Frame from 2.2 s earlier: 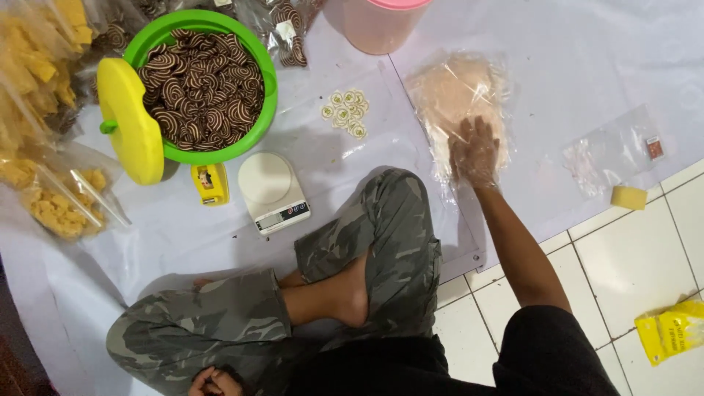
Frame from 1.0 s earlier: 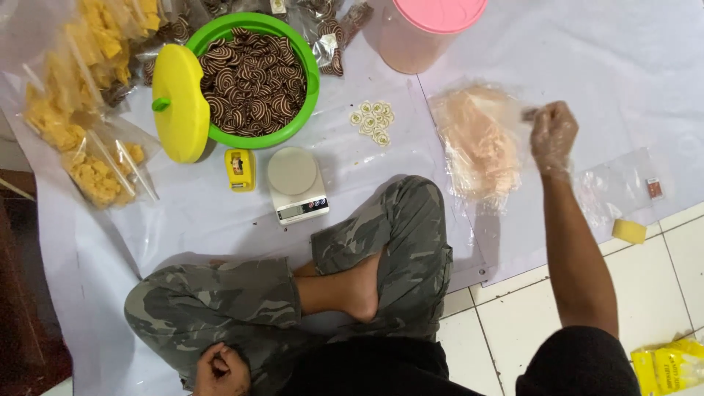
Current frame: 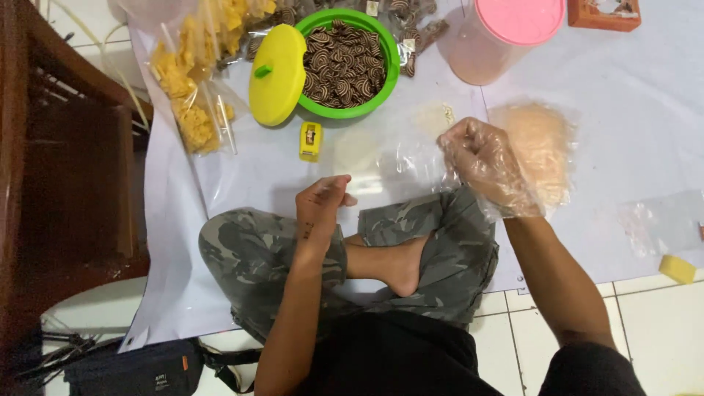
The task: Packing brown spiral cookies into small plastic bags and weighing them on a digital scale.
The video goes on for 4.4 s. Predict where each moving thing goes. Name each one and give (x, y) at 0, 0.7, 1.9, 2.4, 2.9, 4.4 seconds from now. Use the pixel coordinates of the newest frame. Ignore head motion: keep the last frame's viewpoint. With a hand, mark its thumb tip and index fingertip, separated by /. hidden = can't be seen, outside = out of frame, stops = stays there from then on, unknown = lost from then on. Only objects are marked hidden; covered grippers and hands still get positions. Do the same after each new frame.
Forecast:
small clear plastic bag: (394, 163) (352, 185) (285, 110) (340, 47) (334, 52) (322, 58)
brown spiral cookie: hidden hidden (363, 79) outside (331, 33) hidden
left hand: (343, 178)/(348, 176) (342, 181)/(332, 157) (268, 119)/(262, 99) (335, 44)/(328, 25) (308, 40)/(312, 25) (299, 34)/(304, 26)
right hand: (444, 145)/(441, 142) (363, 175)/(363, 171) (358, 82)/(357, 80) outside (362, 32)/(360, 30) (375, 72)/(371, 67)

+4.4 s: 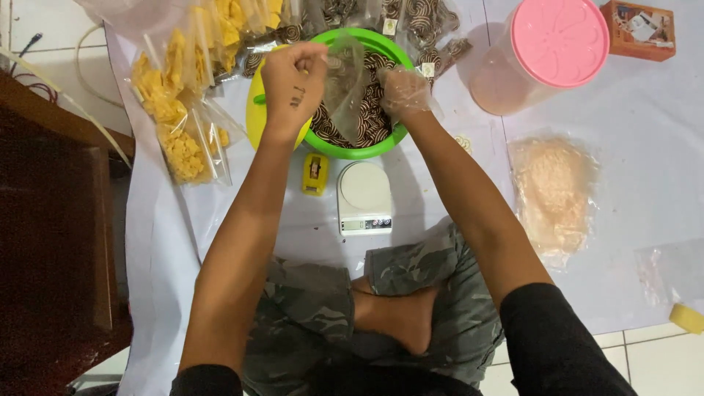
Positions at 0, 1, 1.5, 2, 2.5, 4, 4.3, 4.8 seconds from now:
small clear plastic bag: (344, 88) (339, 87) (355, 88) (352, 91) (356, 89) (304, 187) (300, 182) (296, 180)
small bunch of brown spiral cookies: hidden (387, 68) (400, 25) (363, 52) (358, 83) (301, 203) (296, 196) (290, 194)
left hand: (320, 60)/(326, 52) (323, 55)/(324, 39) (339, 53)/(337, 38) (336, 50)/(335, 36) (341, 55)/(340, 21) (274, 187)/(292, 189) (272, 184)/(287, 183) (265, 184)/(279, 180)
right hand: (395, 91)/(390, 85) (384, 83)/(382, 67) (402, 22)/outside (353, 70)/(356, 45) (360, 49)/(359, 45) (346, 86)/(344, 69) (335, 85)/(339, 82) (377, 68)/(383, 87)

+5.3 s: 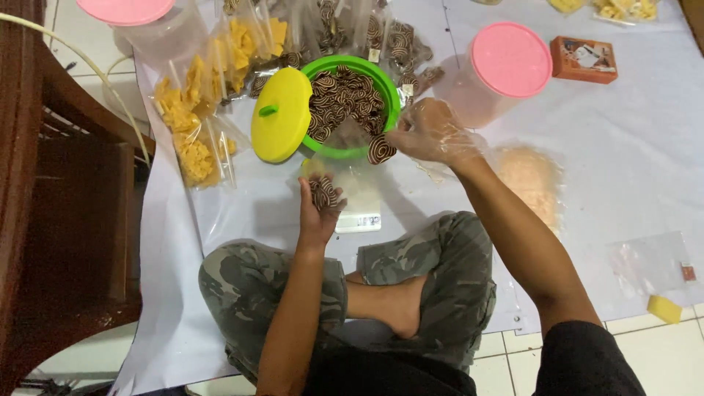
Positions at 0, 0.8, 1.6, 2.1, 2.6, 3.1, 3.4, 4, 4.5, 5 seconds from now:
small clear plastic bag: (336, 176) (394, 202) (362, 191) (369, 185) (361, 186) (356, 191) (339, 194) (327, 190) (321, 197) (323, 198)
small bunch of brown spiral cookies: (323, 192) (396, 230) (347, 188) (346, 179) hidden hidden hidden hidden hidden hidden
brown spiral cookie: (381, 148) (383, 197) (356, 186) (368, 182) hidden hidden hidden hidden hidden hidden
left hand: (298, 178)/(315, 175) (387, 217)/(392, 214) (341, 207)/(329, 199) (318, 206)/(312, 203) (316, 202)/(313, 198) (317, 189)/(339, 198) (308, 197)/(324, 190) (301, 193)/(315, 186) (307, 197)/(315, 191) (310, 197)/(329, 192)
right hand: (379, 131)/(412, 144) (418, 165)/(384, 157) (394, 192)/(381, 182) (405, 187)/(395, 177) (370, 168)/(352, 167) (371, 173)/(352, 174) (367, 173)/(346, 173) (406, 95)/(394, 90) (370, 97)/(362, 87) (346, 84)/(338, 72)

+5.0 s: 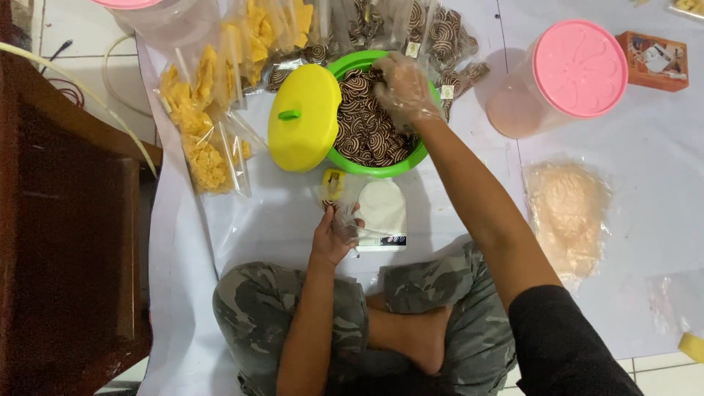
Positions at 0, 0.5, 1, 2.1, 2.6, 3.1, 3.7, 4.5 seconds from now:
small clear plastic bag: (343, 207) (346, 209) (341, 209) (344, 197) (344, 195) (346, 190) (384, 226) (390, 209)
brown spiral cookie: hidden hidden hidden (368, 70) (375, 69) (394, 130) hidden hidden
left hand: (329, 208)/(351, 202) (326, 209)/(338, 200) (320, 206)/(342, 207) (320, 201)/(334, 196) (320, 200)/(334, 197) (319, 200)/(328, 195) (360, 222)/(382, 220) (363, 217)/(339, 211)
right hand: (383, 82)/(374, 66) (350, 104)/(341, 75) (348, 110)/(355, 87) (384, 87)/(373, 85) (386, 65)/(374, 63) (396, 119)/(395, 117) (431, 227)/(407, 218) (430, 214)/(419, 200)

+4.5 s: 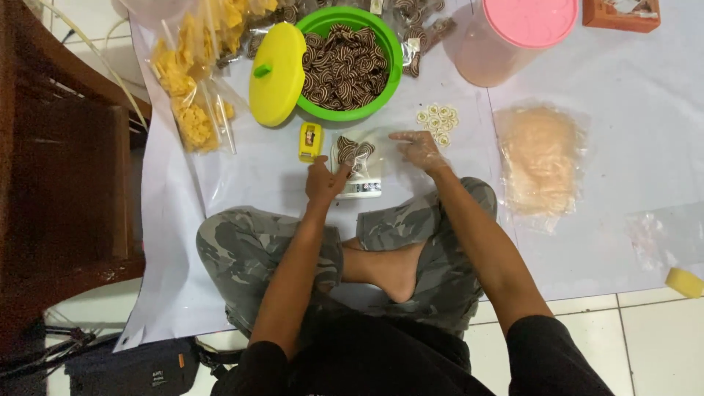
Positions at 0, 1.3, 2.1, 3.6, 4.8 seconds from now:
small clear plastic bag: (368, 152) (332, 157) (324, 157) (336, 156) (360, 149)
left hand: (342, 158)/(322, 158) (307, 159)/(321, 159) (299, 153)/(318, 155) (311, 154)/(334, 151) (321, 157)/(313, 150)
right hand: (402, 148)/(391, 136) (341, 151)/(322, 152) (349, 43)/(350, 23) (344, 149)/(353, 149) (390, 138)/(394, 129)

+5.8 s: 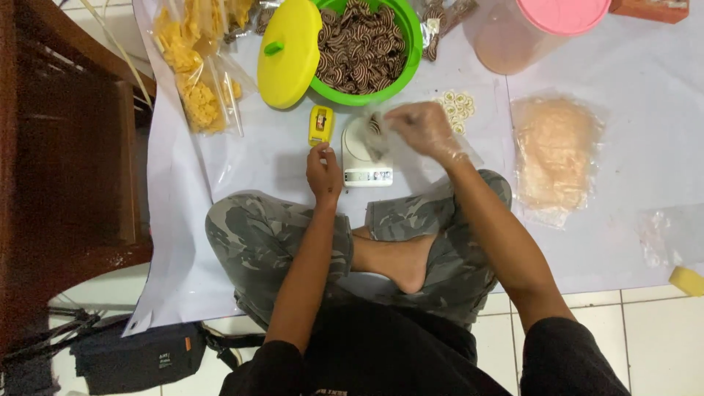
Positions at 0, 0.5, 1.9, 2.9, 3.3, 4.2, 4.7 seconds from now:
small clear plastic bag: (374, 132) (347, 147) (331, 144) (358, 152) (366, 138) (372, 131) (372, 131)
left hand: (328, 147)/(328, 143) (323, 141)/(340, 139) (302, 148)/(323, 139) (330, 145)/(350, 149) (359, 147)/(354, 143) (315, 151)/(312, 146) (307, 152)/(308, 149)
right hand: (392, 122)/(387, 115) (359, 111)/(360, 121) (376, 14)/(382, 22) (374, 128)/(368, 121) (391, 120)/(384, 112) (412, 127)/(408, 117) (409, 134)/(402, 126)

